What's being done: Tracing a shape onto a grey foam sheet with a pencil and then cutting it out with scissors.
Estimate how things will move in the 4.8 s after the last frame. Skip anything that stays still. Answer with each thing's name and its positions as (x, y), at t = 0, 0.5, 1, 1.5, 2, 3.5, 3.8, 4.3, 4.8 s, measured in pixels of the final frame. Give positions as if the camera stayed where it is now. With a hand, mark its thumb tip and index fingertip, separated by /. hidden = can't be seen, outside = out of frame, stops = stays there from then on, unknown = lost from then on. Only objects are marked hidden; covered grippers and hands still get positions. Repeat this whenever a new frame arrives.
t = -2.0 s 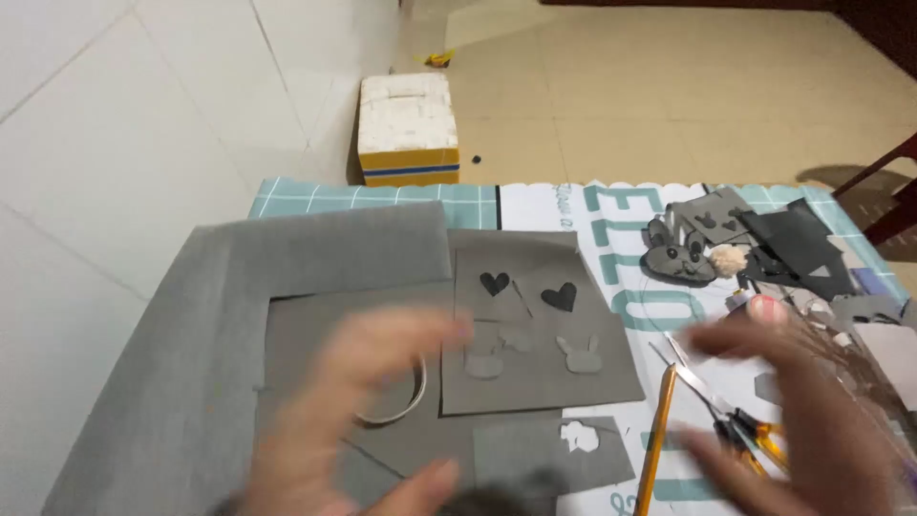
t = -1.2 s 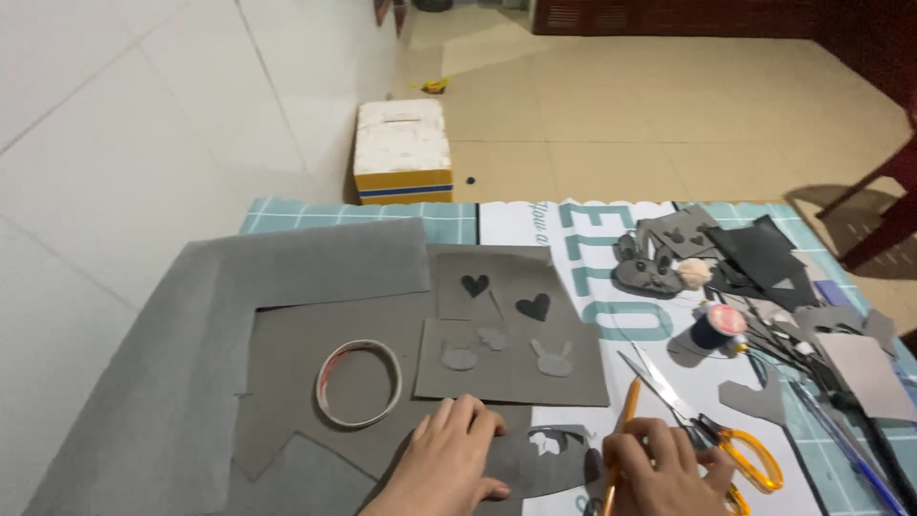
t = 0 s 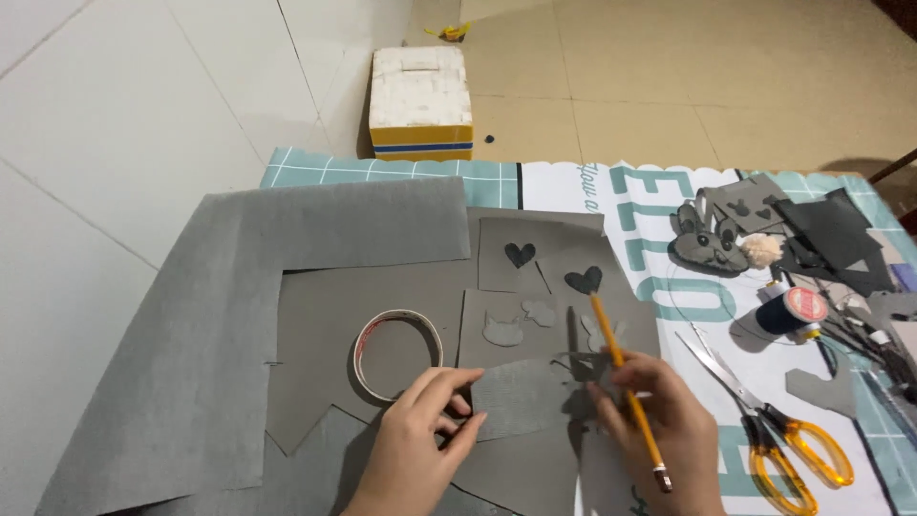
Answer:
yellow pencil: (630, 391) (730, 404) (735, 441) (751, 456) (696, 485) (630, 420) (627, 427) (625, 434) (628, 435)
small grey sheet with a cut-out hole: (537, 394) (553, 404) (539, 395) (545, 422) (536, 432) stops
left hand: (477, 415)/(484, 380) (493, 414)/(496, 395) (468, 404)/(481, 380) (514, 475)/(534, 452) (499, 486)/(524, 464) (470, 483)/(513, 469) (473, 479)/(512, 468) (468, 477)/(503, 465) (467, 479)/(503, 465)
right hand: (593, 402)/(613, 384) (720, 365)/(731, 396) (668, 374)/(688, 393) (663, 378)/(664, 370) (601, 411)/(619, 408) (529, 401)/(559, 435) (526, 394)/(556, 433) (524, 402)/(551, 432) (529, 412)/(554, 432)

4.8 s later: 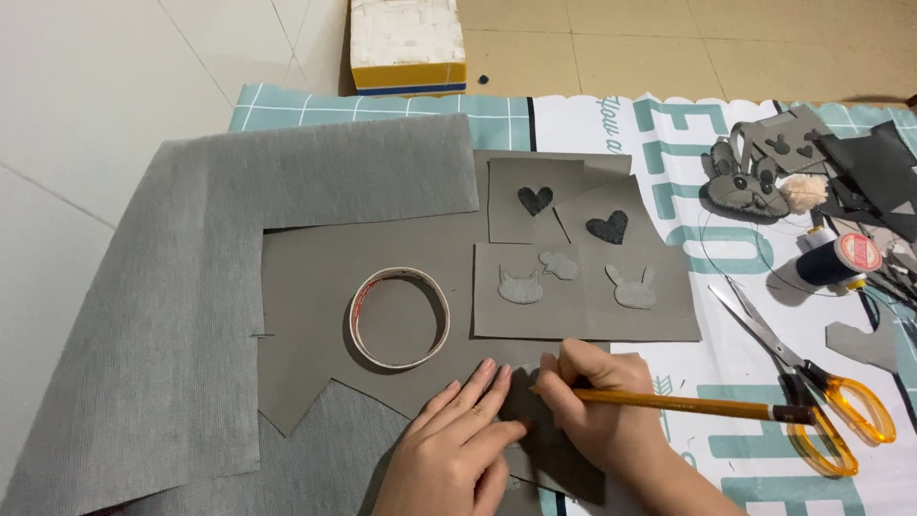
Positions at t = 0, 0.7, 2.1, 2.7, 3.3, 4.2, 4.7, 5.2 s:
yellow pencil: (669, 403) (669, 400) (681, 410) (907, 473) (812, 488) (633, 478) (626, 481) (627, 489)
left hand: (485, 451)/(524, 435) (489, 448)/(522, 439) (489, 450)/(526, 434) (472, 427)/(504, 421) (463, 433)/(498, 435) (461, 441)/(506, 427) stops
right hand: (548, 376)/(578, 397) (546, 376)/(590, 399) (558, 382)/(583, 402) (808, 360)/(810, 412) (693, 388)/(737, 402) (539, 414)/(584, 455) (541, 417)/(577, 459) (540, 426)/(588, 467)

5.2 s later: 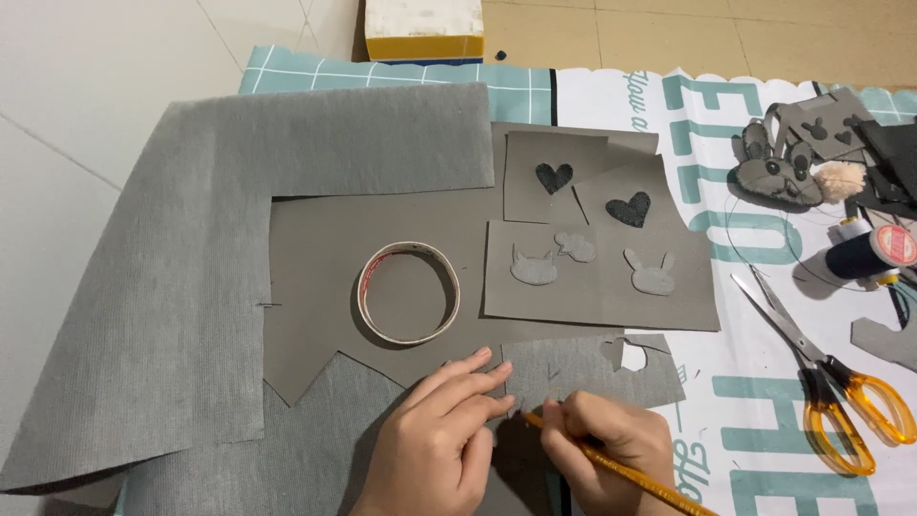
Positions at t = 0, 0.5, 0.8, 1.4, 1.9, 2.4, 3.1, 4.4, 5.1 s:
yellow pencil: (633, 476) (634, 476) (632, 478) (645, 466) (640, 463) (639, 464) (654, 473) (717, 438) (698, 473)
right hand: (546, 408)/(594, 452) (555, 406)/(595, 451) (564, 405)/(608, 453) (566, 395)/(593, 444) (558, 391)/(588, 440) (561, 391)/(596, 440) (553, 400)/(600, 438) (575, 369)/(613, 432) (567, 393)/(615, 437)

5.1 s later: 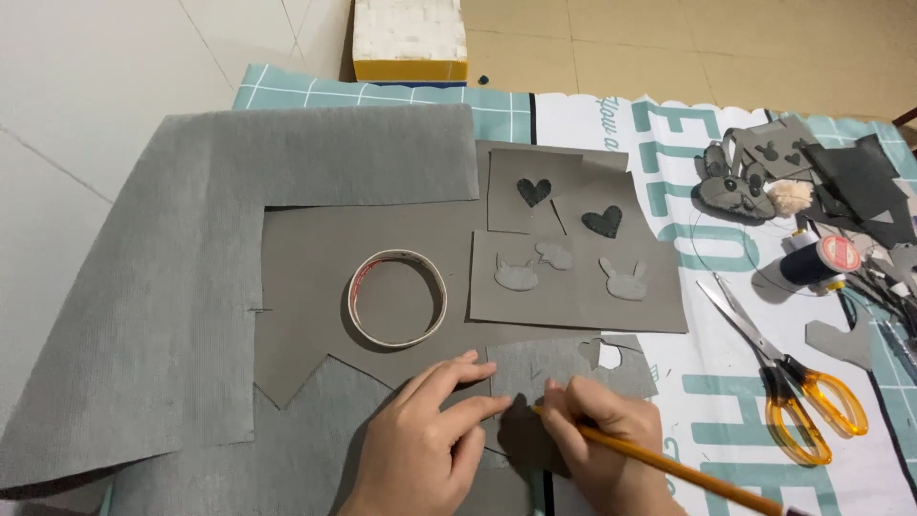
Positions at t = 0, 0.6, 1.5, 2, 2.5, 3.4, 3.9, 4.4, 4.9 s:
yellow pencil: (668, 464) (679, 462) (674, 466) (674, 457) (671, 461) (695, 454) (732, 395) (698, 378) (706, 397)
right hand: (547, 393)/(592, 434) (558, 386)/(585, 434) (553, 399)/(573, 432) (562, 388)/(586, 427) (561, 384)/(589, 424) (572, 385)/(604, 420) (619, 328)/(639, 374) (575, 338)/(612, 386) (580, 336)/(608, 385)

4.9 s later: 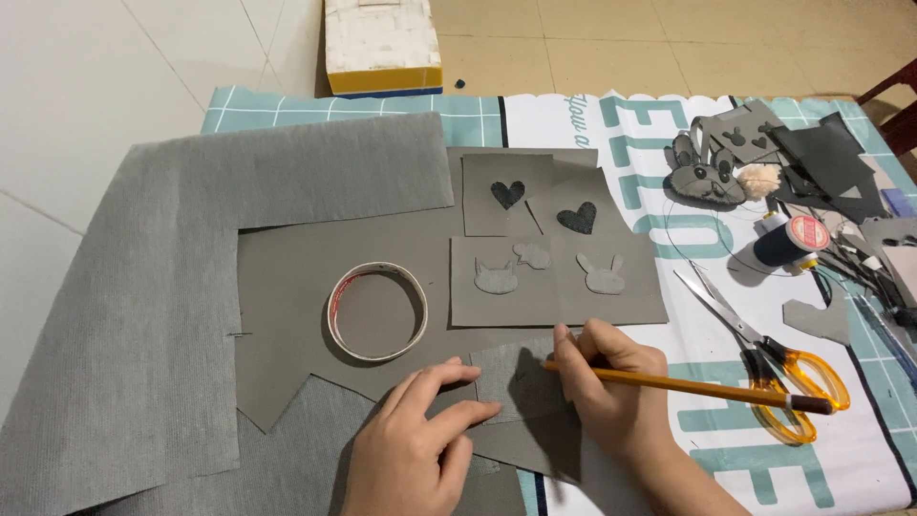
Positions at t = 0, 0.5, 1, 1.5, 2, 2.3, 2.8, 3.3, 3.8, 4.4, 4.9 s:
yellow pencil: (685, 386) (673, 391) (670, 379) (695, 381) (697, 382) (689, 393) (674, 406) (668, 394) (716, 390) (669, 390) (676, 376)
left hand: (443, 427)/(495, 412) (458, 435)/(509, 404) stops
right hand: (559, 334)/(590, 381) (539, 335)/(580, 376) (544, 355)/(584, 386) (574, 365)/(610, 388) (574, 350)/(613, 371) (562, 337)/(605, 372) (532, 345)/(574, 380) (542, 339)/(576, 381) (577, 358)/(605, 386) (543, 339)/(576, 381) (548, 354)/(594, 383)

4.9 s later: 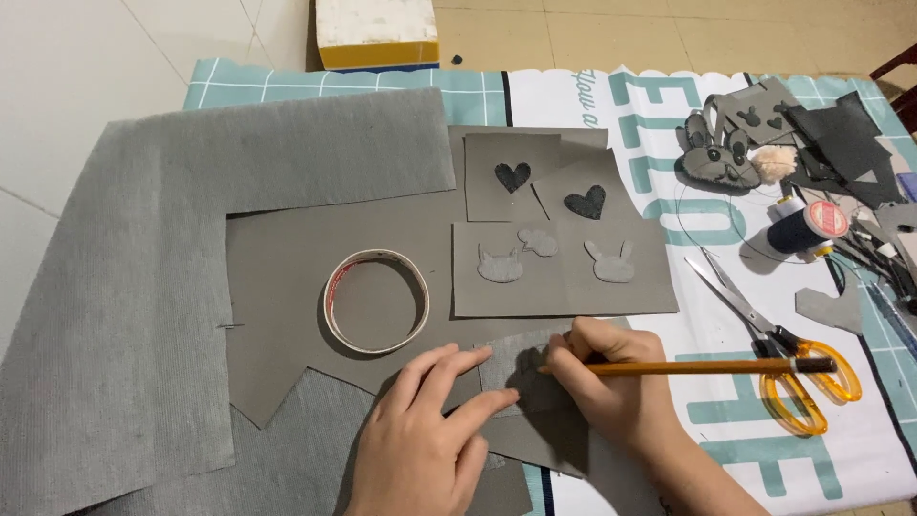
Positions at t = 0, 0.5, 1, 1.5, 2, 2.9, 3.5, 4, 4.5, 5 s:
yellow pencil: (688, 367) (732, 373) (719, 375) (741, 363) (911, 493) (763, 441) stops
small grey sheet with a cut-out hole: (559, 370) (559, 370) (559, 370) (559, 370) (559, 370) (521, 350) (516, 347) (591, 368) (589, 381) (583, 381)
orange-handled scissors: (768, 337) (768, 337) (768, 337) (768, 337) (768, 337) (749, 327) (842, 334) (765, 369) (683, 406) (595, 445)
left hand: (462, 430)/(512, 398) (460, 428)/(513, 398) (460, 429)/(512, 397) (469, 427)/(519, 395) (553, 408)/(526, 318) (490, 400)/(510, 358) (504, 410)/(503, 347) (571, 442)/(556, 377) (590, 455)/(549, 436) (621, 481)/(597, 435)
right hand: (554, 344)/(602, 374) (593, 347)/(634, 376) (590, 347)/(634, 370) (598, 317)/(637, 368) (771, 390)/(786, 449) (776, 374)/(795, 356) (831, 405)/(851, 366) unknown

